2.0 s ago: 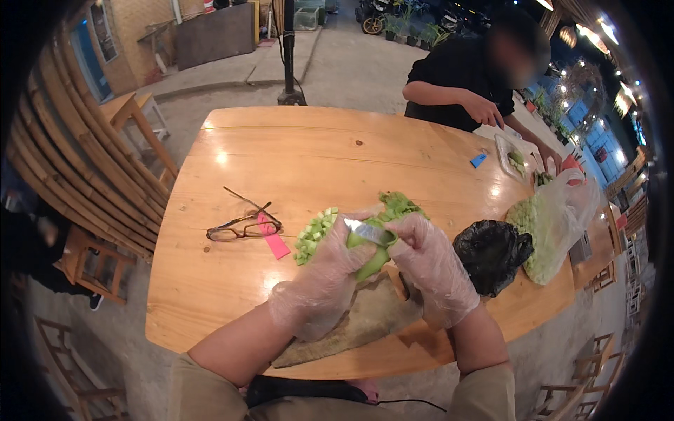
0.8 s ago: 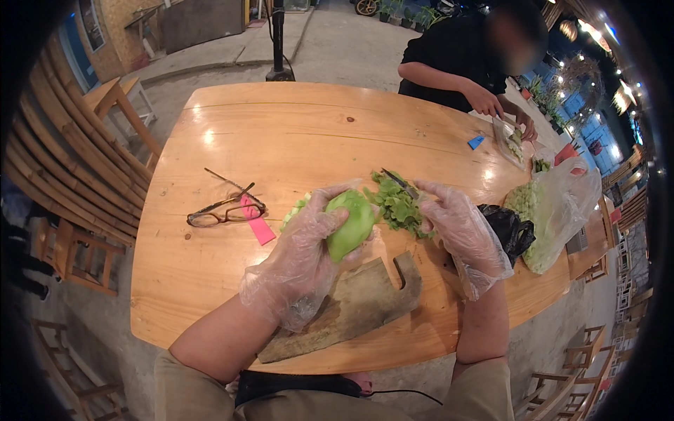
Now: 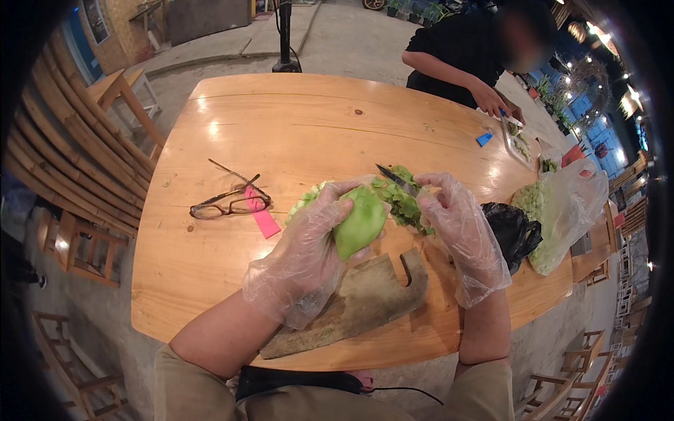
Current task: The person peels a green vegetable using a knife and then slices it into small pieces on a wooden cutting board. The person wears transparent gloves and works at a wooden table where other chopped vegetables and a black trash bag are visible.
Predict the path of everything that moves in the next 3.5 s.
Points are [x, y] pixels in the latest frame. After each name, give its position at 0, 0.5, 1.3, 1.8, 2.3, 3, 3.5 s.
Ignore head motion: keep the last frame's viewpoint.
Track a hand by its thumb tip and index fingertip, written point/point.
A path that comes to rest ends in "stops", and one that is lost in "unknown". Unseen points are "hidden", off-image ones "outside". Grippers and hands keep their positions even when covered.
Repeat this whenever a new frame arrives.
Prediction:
green chayote: [360, 221] [360, 219] [364, 213] [368, 217] [373, 227] stops
knife with pink handle: [412, 189] [429, 173] [388, 230] [389, 231] [381, 226] [384, 240] [385, 219]
left hand: [344, 195]/[362, 182] [339, 194]/[363, 181] [351, 201]/[364, 181] [359, 212]/[366, 181] [374, 229]/[374, 187] [382, 236]/[388, 199] [374, 240]/[379, 200]
right hand: [424, 196]/[422, 185] [436, 190]/[434, 165] [399, 238]/[391, 202] [397, 239]/[393, 208] [392, 236]/[396, 215] [392, 246]/[399, 229] [392, 226]/[402, 221]

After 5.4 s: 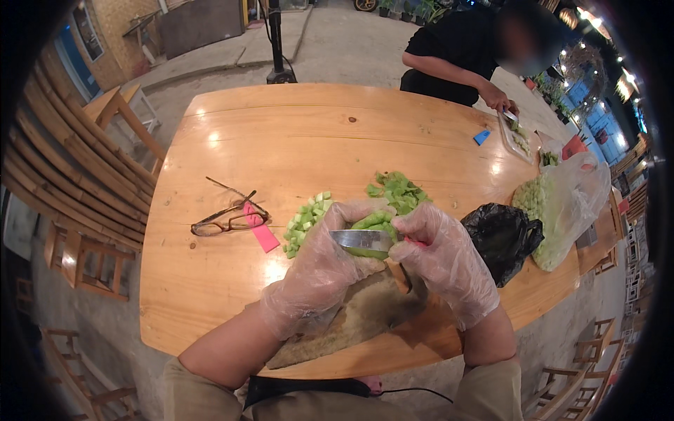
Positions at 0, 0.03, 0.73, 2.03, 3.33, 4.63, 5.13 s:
green chayote: [373, 233] [373, 232] [371, 230] [354, 226] [346, 232] [349, 243] [344, 232]
knife with pink handle: [383, 241] [383, 242] [380, 237] [414, 190] [371, 249] [359, 259] [397, 201]
left hand: [384, 264]/[374, 208] [384, 265]/[374, 209] [386, 263]/[375, 210] [345, 223]/[359, 197] [329, 222]/[345, 204] [370, 256]/[353, 218] [347, 230]/[343, 203]
right hand: [393, 249]/[393, 230] [393, 249]/[393, 230] [392, 244]/[384, 218] [431, 191]/[423, 194] [380, 259]/[369, 215] [373, 268]/[374, 243] [411, 214]/[409, 197]

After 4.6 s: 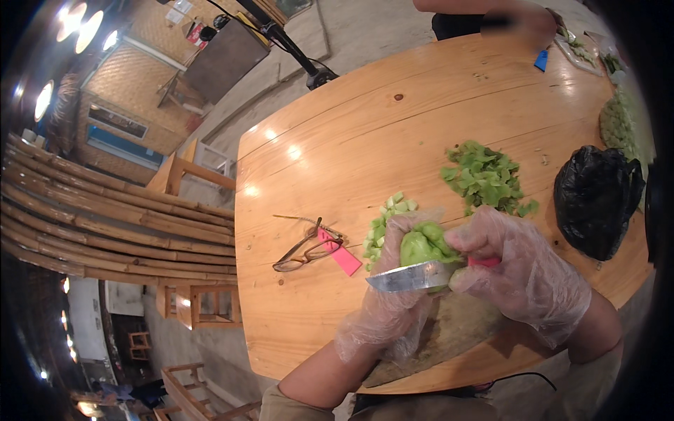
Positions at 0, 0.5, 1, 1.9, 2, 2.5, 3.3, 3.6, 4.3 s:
green chayote: [427, 253] [418, 241] [418, 238] [418, 236] [418, 236] [416, 234] [415, 230] stops
knife with pink handle: [437, 274] [473, 184] [474, 182] [480, 181] [483, 178] [525, 167] [487, 156] [454, 197] [437, 247]
left hand: [447, 271]/[430, 216] [415, 245]/[413, 203] [407, 239]/[417, 202] [409, 228]/[410, 198] [404, 232]/[412, 197] [395, 223]/[407, 197] [378, 217]/[420, 197] [373, 216]/[410, 203] [371, 216]/[406, 203]
right hand: [453, 283]/[453, 249] [492, 198]/[487, 172] [497, 195]/[492, 177] [496, 191]/[489, 170] [499, 195]/[494, 169] [510, 169]/[526, 178] [506, 175]/[504, 155] [484, 214]/[471, 190] [462, 255]/[439, 217]

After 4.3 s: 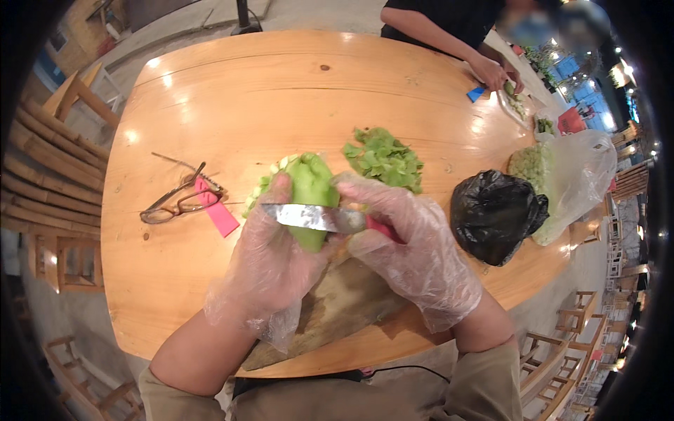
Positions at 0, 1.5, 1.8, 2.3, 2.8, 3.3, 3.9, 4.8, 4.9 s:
green chayote: [311, 198] [324, 214] [327, 214] [319, 211] [321, 211] [320, 212] [321, 201] stops
knife with pink handle: [337, 220] [334, 220] [336, 219] [398, 147] [391, 157] [414, 125] [380, 104] [419, 168] [408, 178]
left hand: [270, 171]/[313, 166] [288, 190]/[339, 174] [298, 201]/[323, 175] [293, 188]/[327, 171] [288, 187]/[327, 173] [293, 190]/[331, 174] [294, 180]/[332, 168] [290, 173]/[335, 155] [280, 174]/[330, 161]
right hand: [361, 234]/[347, 188] [349, 240]/[348, 205] [347, 240]/[353, 219] [416, 170]/[412, 158] [408, 181]/[407, 163] [425, 146]/[425, 129] [390, 111]/[397, 80] [418, 174]/[413, 156] [406, 181]/[401, 159]

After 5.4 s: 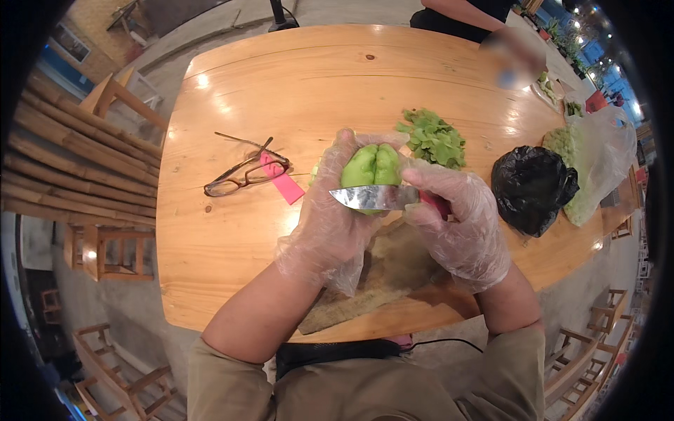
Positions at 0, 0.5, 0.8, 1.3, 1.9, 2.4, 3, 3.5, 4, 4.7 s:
green chayote: [372, 177] [373, 174] [376, 172] [382, 180] [384, 181] [389, 189] [399, 197] [381, 181] [370, 193] [378, 206]
knife with pink handle: [396, 198] [396, 195] [401, 193] [391, 191] [389, 184] [401, 196] [409, 132] [443, 129] [407, 207] [407, 228]
left hand: [335, 131]/[388, 137] [337, 131]/[387, 133] [344, 128]/[387, 130] [358, 141]/[388, 142] [345, 138]/[381, 141] [385, 157]/[399, 153] [395, 177]/[404, 171] [360, 141]/[383, 142] [342, 160]/[368, 159] [355, 184]/[364, 175]
right hand: [406, 213]/[404, 177] [410, 209]/[399, 163] [414, 204]/[401, 160] [402, 208]/[410, 177] [404, 202]/[407, 165] [406, 211]/[411, 175] [421, 158]/[422, 157] [455, 142]/[453, 135] [427, 212]/[420, 176] [414, 242]/[409, 198]

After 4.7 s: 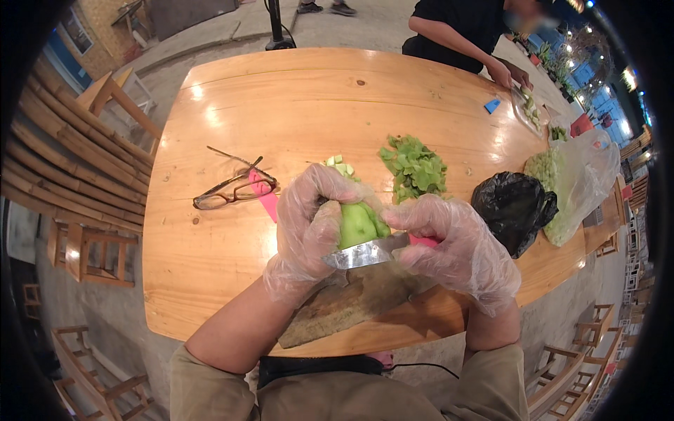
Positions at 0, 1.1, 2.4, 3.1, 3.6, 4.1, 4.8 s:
green chayote: [359, 226] [367, 247] [374, 252] [367, 236] [398, 184] [406, 184] [397, 177]
knife with pink handle: [386, 248] [391, 267] [422, 159] [393, 228] [431, 155] [430, 150] [422, 164]
left hand: [338, 205]/[347, 197] [359, 241]/[336, 201] [357, 234]/[348, 188] [356, 211]/[341, 170] [384, 209]/[362, 164] [408, 222]/[377, 158] [404, 209]/[384, 152]
right hand: [392, 262]/[389, 219] [401, 276]/[385, 225] [435, 173]/[437, 172] [391, 266]/[381, 195] [416, 191]/[409, 155] [417, 188]/[402, 151] [415, 179]/[407, 148]

